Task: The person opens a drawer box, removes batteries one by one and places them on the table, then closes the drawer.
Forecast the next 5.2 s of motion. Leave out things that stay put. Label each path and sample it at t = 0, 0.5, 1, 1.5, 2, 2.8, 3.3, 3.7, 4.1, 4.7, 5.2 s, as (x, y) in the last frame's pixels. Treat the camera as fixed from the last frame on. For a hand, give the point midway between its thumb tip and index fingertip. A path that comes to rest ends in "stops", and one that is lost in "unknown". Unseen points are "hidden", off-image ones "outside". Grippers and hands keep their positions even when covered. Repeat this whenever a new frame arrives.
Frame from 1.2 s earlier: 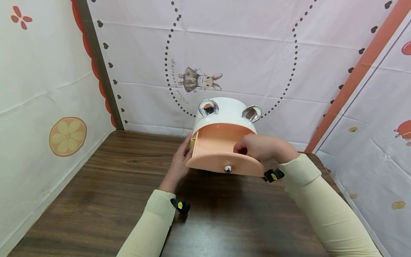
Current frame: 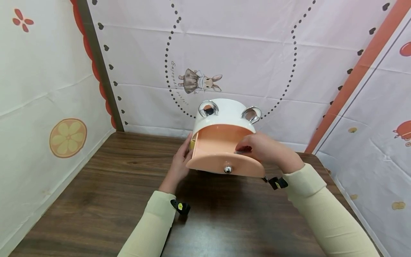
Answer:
light blue and white battery: hidden (246, 145) (254, 144) (261, 142) (265, 144) (270, 149) (271, 154) (271, 157) (271, 160) (270, 164) (270, 168)
right hand: (236, 155) (240, 148) (249, 144) (256, 141) (262, 142) (266, 146) (266, 152) (267, 156) (267, 158) (266, 162) (266, 166)

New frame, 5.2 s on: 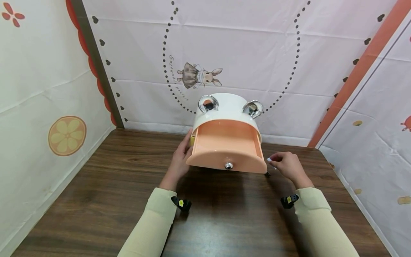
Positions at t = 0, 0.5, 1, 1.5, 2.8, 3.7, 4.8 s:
light blue and white battery: (272, 163) (272, 168) (272, 171) stops
right hand: (268, 162) (267, 166) (267, 170) (268, 171) (270, 167) (267, 161) (264, 152)

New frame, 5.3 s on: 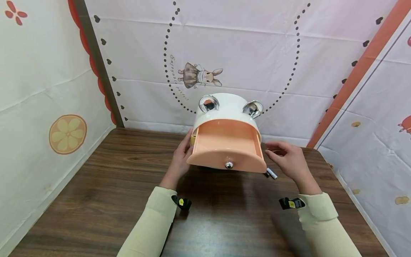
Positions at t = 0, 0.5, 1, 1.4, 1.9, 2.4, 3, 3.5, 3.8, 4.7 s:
right hand: (264, 148) (260, 145) (256, 145) (252, 143) (248, 143) (241, 143) (234, 142) (225, 144) (219, 145) (211, 151)

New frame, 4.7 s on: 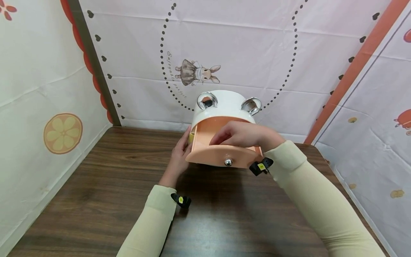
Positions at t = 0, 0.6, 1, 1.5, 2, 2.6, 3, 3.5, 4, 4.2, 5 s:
green and yellow battery: hidden hidden hidden hidden hidden hidden hidden hidden (225, 143) (228, 141) (239, 138)
right hand: (210, 148) (209, 149) (209, 150) (214, 152) (217, 152) (216, 154) (216, 156) (213, 151) (219, 143) (222, 140) (230, 136)

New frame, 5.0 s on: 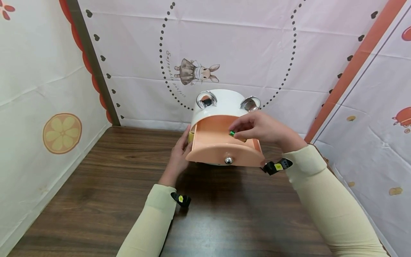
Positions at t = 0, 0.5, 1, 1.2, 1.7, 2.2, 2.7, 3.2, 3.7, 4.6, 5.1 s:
green and yellow battery: (238, 137) (247, 139) (256, 140) (258, 140) (264, 140) (267, 143) (269, 145) (269, 147) (268, 150) (271, 154) (275, 156)
right hand: (229, 135) (239, 136) (248, 136) (251, 136) (258, 138) (262, 140) (262, 141) (262, 143) (263, 146) (265, 150) (269, 153)

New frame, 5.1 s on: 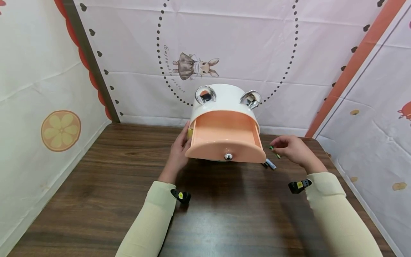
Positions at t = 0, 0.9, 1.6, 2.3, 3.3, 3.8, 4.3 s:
green and yellow battery: (275, 152) (278, 159) (278, 162) (278, 165) stops
right hand: (269, 149) (272, 156) (273, 159) (273, 162) (273, 164) (274, 162) (272, 156)

